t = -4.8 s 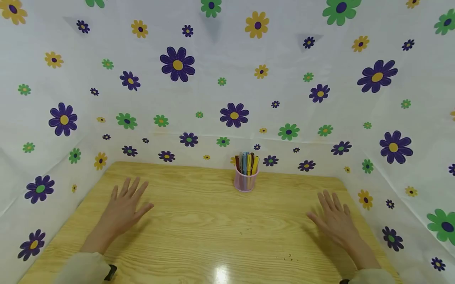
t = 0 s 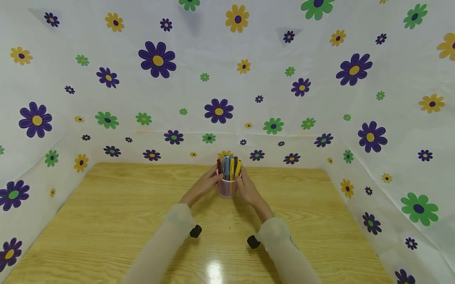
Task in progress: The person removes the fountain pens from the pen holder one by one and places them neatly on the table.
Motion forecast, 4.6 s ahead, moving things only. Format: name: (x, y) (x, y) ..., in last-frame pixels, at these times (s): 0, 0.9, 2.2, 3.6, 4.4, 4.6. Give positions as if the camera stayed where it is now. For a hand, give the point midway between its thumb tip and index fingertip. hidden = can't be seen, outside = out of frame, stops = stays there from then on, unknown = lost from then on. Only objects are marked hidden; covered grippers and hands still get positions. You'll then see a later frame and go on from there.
pink pen holder: (227, 185) (219, 199) (205, 212) (193, 221) stops
yellow fountain pen: (237, 170) (237, 170) (237, 170) (237, 170) (202, 203) (202, 202)
left hand: (223, 166) (214, 178) (198, 190) (186, 198) stops
right hand: (240, 168) (230, 179) (215, 192) (204, 199) stops

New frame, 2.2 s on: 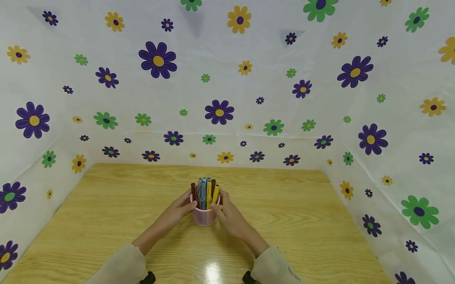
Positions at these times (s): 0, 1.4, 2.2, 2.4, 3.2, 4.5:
pink pen holder: (205, 214) (194, 223) (193, 224) (193, 224) (193, 225) hidden
yellow fountain pen: (215, 198) (215, 198) (206, 207) (205, 206) (217, 196) (234, 184)
left hand: (198, 191) (186, 199) stops
right hand: (215, 194) (204, 201) (205, 199) (206, 198) (221, 182) (244, 172)

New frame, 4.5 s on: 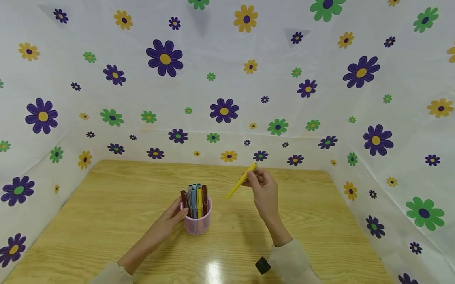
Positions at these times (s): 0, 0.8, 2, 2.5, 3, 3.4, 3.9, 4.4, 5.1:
yellow fountain pen: (242, 181) (249, 185) (234, 208) (226, 215) (222, 218) (219, 220) (218, 222) (213, 221) (213, 221)
right hand: (248, 170) (256, 174) (239, 191) (231, 198) (226, 200) (224, 201) (222, 203) (222, 203) (225, 196)

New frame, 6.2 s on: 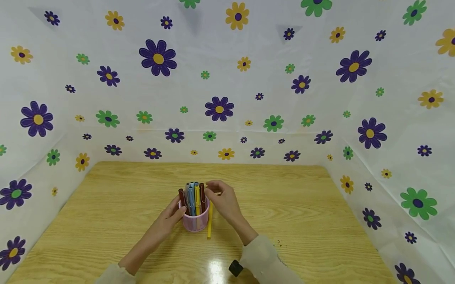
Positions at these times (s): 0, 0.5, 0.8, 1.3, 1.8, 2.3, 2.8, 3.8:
dark red fountain pen: (203, 198) (202, 199) (202, 199) (205, 195) (212, 187) (221, 180) (233, 179) (244, 187)
right hand: (207, 186) (204, 188) (203, 188) (208, 183) (219, 175) (229, 169) (240, 167) (250, 174)

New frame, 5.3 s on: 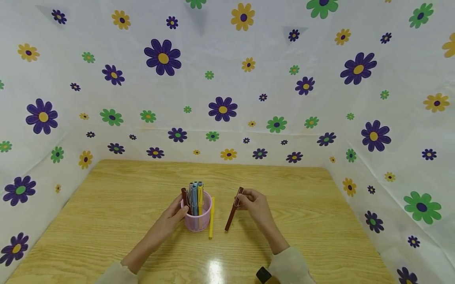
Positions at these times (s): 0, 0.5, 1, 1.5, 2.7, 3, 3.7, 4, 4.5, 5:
dark red fountain pen: (234, 209) (229, 213) (225, 216) (223, 219) (219, 219) stops
right hand: (239, 193) (234, 196) (229, 198) (228, 200) (226, 200) (227, 197) (222, 185) (216, 184) (208, 187) (202, 189)

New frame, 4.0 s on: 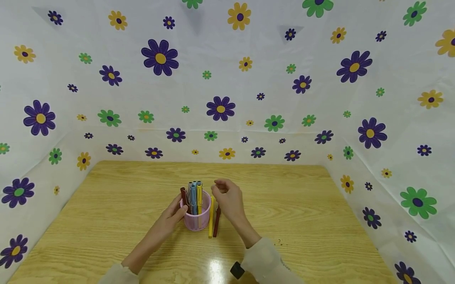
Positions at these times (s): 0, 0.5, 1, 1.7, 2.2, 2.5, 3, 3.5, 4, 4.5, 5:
yellow fountain pen: (200, 200) (200, 200) (200, 199) (203, 197) (210, 190) (219, 183) (237, 179) (245, 182) (246, 188) (245, 194) (243, 200)
right hand: (215, 183) (207, 186) (201, 188) (205, 186) (219, 175) (230, 169) (246, 165) (253, 167) (253, 174) (251, 178) (249, 183)

